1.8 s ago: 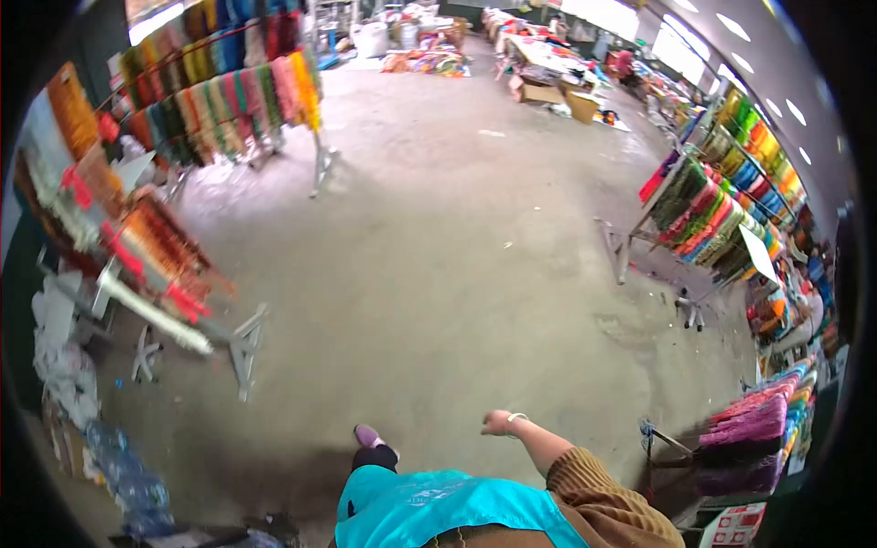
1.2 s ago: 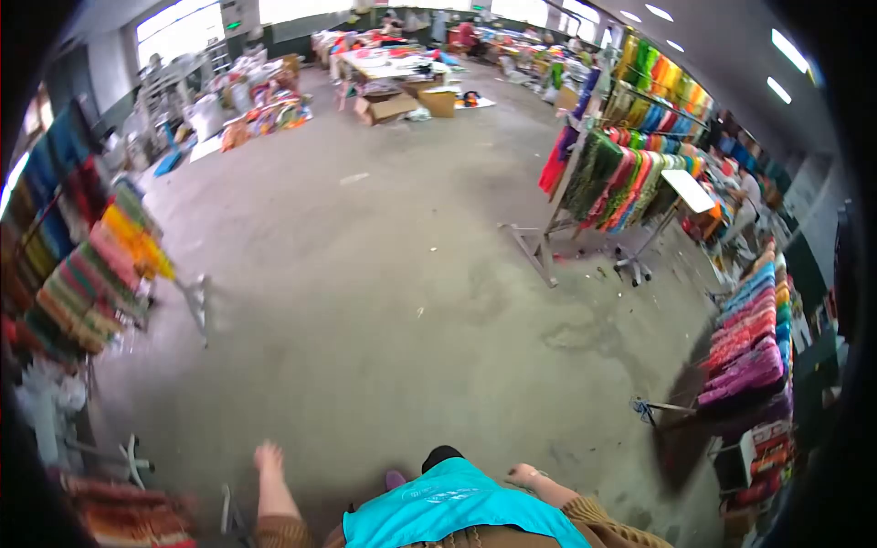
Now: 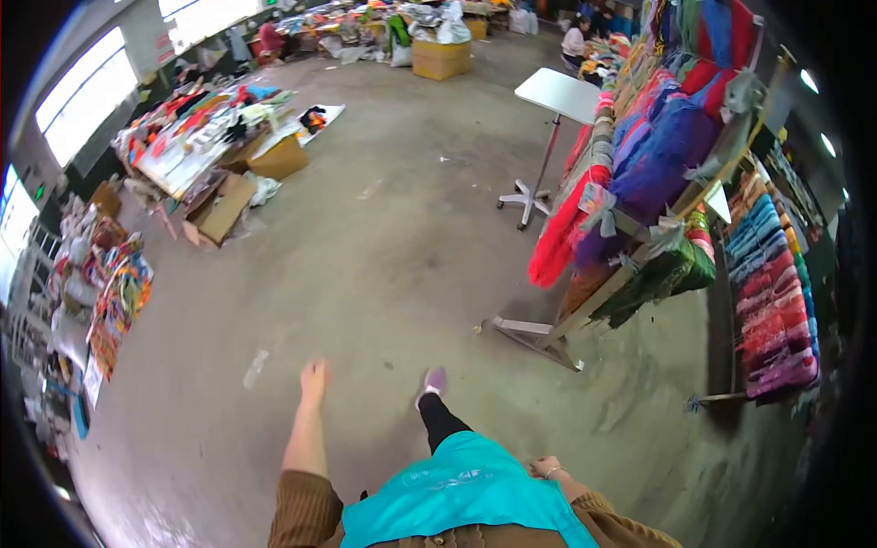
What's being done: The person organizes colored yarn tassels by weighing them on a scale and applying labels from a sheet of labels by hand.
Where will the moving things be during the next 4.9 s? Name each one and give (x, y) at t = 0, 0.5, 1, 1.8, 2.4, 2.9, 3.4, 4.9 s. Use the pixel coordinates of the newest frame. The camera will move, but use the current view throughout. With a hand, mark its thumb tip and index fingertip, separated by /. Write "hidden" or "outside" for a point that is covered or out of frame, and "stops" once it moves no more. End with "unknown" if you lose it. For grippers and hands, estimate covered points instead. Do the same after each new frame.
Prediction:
left hand: (322, 368)/(326, 373) (319, 338)/(316, 348) (339, 152)/(339, 154) (396, 101)/(395, 105) (467, 51)/(466, 53) (457, 54)/(456, 55) (513, 17)/(513, 21) (521, 1)/(521, 2)
right hand: (527, 462)/(529, 466) (442, 272)/(445, 278) (448, 207)/(454, 212) (486, 103)/(487, 106) (509, 79)/(510, 83) (521, 52)/(520, 54) (515, 16)/(515, 16) (525, 11)/(524, 11)

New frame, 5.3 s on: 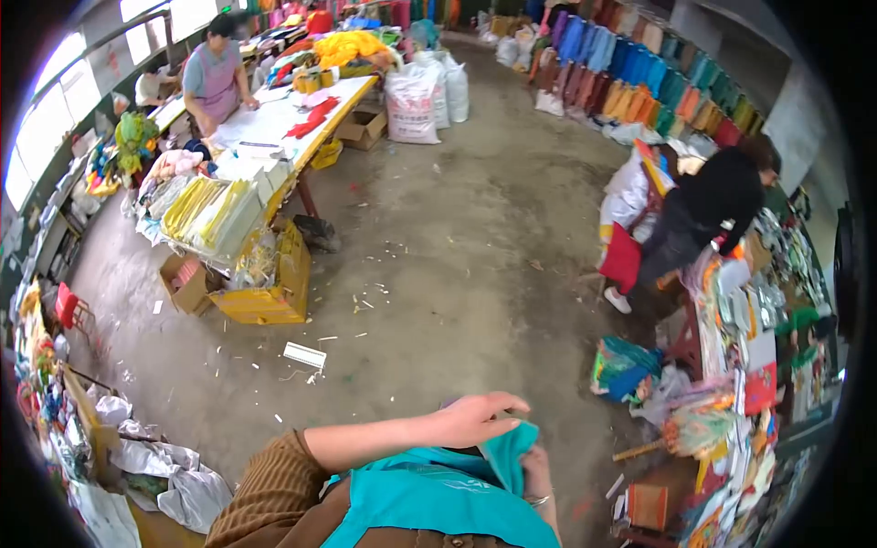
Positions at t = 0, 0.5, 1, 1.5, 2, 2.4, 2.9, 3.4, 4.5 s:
left hand: (515, 422)/(522, 412) (402, 187)/(404, 190) (345, 100)/(344, 104) (338, 63)/(334, 64) (353, 67)/(353, 70) (366, 87)/(363, 91) (394, 138)/(393, 147) (322, 159)/(314, 167) (98, 408)/(102, 407)
right hand: (518, 454)/(509, 444) (500, 211)/(495, 214) (452, 149)/(443, 155) (558, 97)/(554, 97) (440, 110)/(442, 118) (445, 126)/(447, 129) (371, 109)/(373, 111) (303, 162)/(303, 164) (209, 328)/(217, 324)

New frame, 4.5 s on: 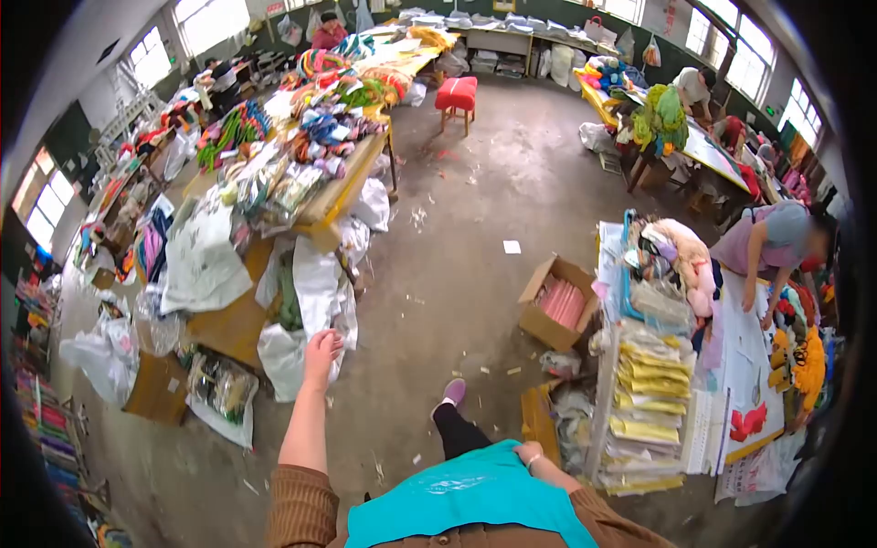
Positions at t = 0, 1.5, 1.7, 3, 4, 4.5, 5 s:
left hand: (329, 334)/(335, 333) (455, 70)/(457, 74) (441, 61)/(441, 65) (407, 14)/(408, 14) (428, 70)/(426, 72) (362, 74)/(359, 79) (365, 56)/(363, 59)
right hand: (508, 448)/(515, 450) (485, 52)/(484, 54) (474, 51)/(474, 52) (422, 39)/(421, 39) (442, 69)/(442, 69) (447, 77)/(447, 77) (448, 77)/(446, 77)

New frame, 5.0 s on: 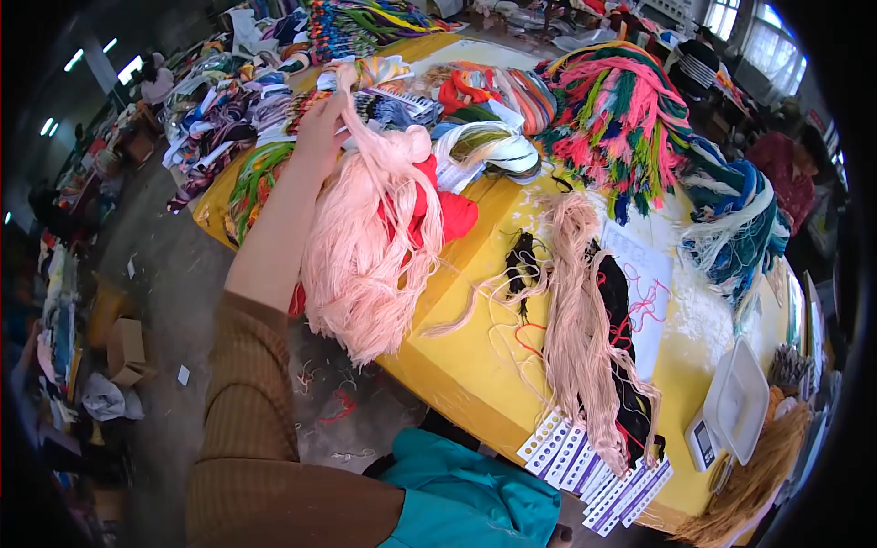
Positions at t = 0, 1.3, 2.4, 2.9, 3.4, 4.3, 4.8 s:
small pale pink thread skein: (373, 144) (416, 462) (403, 447) (442, 493) (514, 497) (529, 473) (467, 438)
left hand: (340, 94)/(346, 100) (408, 438)/(416, 420) (313, 362)/(324, 342) (450, 454)/(499, 446) (541, 471)/(570, 466) (552, 475)/(569, 472) (383, 376)/(366, 395)
right hand: (542, 528)/(551, 523) (440, 461)/(434, 449) (446, 492)/(438, 490) (533, 456)/(538, 445) (547, 489)/(547, 489) (555, 485)/(547, 486) (681, 539)/(669, 547)

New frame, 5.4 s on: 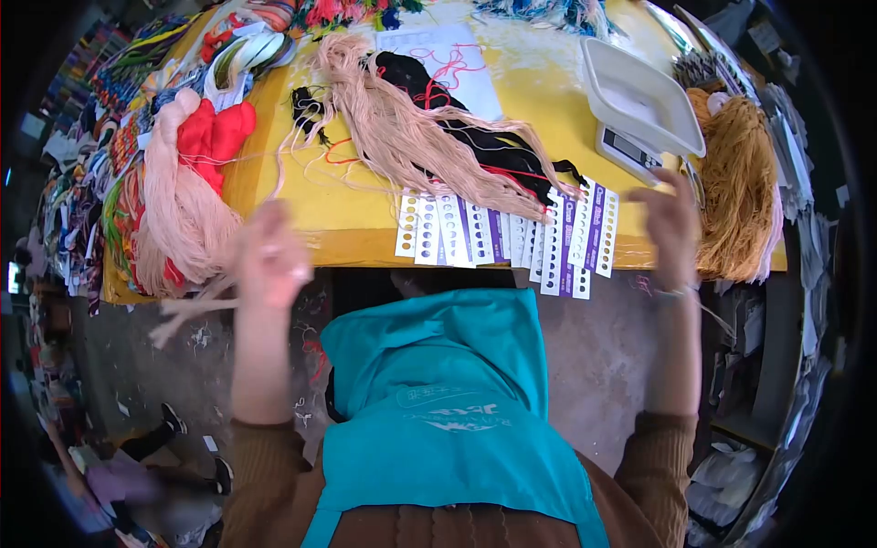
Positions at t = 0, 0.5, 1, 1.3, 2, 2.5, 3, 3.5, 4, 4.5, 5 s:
small pale pink thread skein: (226, 290) (396, 226) (408, 215) (422, 203) (420, 196) (406, 192) (428, 189) (283, 237) (400, 239) (290, 246) (266, 242)
white and purple thread organizer card: (455, 230) (480, 241) stops
left hand: (256, 220)/(270, 209) (471, 202)/(472, 213) (463, 203)/(469, 208) (477, 216)/(477, 208) (464, 207)/(472, 208) (456, 202)/(458, 207) (463, 193)/(458, 202) (247, 144)/(256, 142) (392, 183)/(433, 170) (180, 200)/(187, 196) (221, 184)/(241, 165)
right hand: (658, 205)/(652, 187) (484, 221)/(480, 204) (486, 201)/(486, 198) (494, 194)/(494, 189) (480, 203)/(483, 199) (467, 206)/(479, 198) (471, 185)/(476, 186) (477, 200)/(478, 190) (411, 214)/(410, 206) (722, 224)/(718, 244) (737, 246)/(741, 227)

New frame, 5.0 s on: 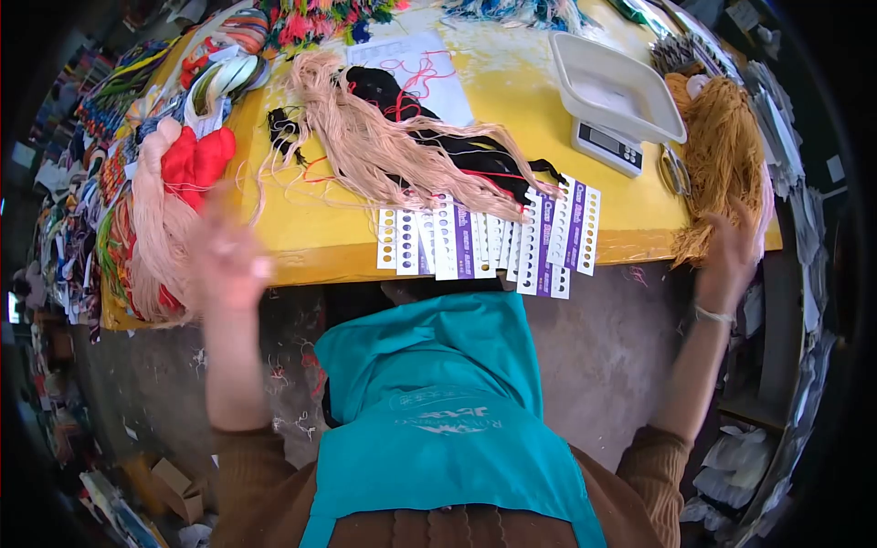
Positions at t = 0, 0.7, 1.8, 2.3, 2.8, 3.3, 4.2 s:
small pale pink thread skein: (247, 267) (385, 242) (378, 254) (370, 257) (364, 258) (367, 250) (382, 242)
white and purple thread organizer card: (456, 240) (456, 240) (488, 256) (484, 258) stops
left hand: (200, 214)/(217, 195) (475, 224)/(475, 219) (464, 222)/(470, 222) (453, 219)/(454, 226) (464, 200)/(474, 215) (480, 215)/(481, 217) (373, 192)/(409, 181)
right hand: (722, 232)/(726, 212) (498, 210)/(499, 210) (487, 220)/(488, 218) (480, 220)/(483, 216) (468, 213)/(483, 208) (478, 202)/(479, 201) (438, 223)/(437, 218)

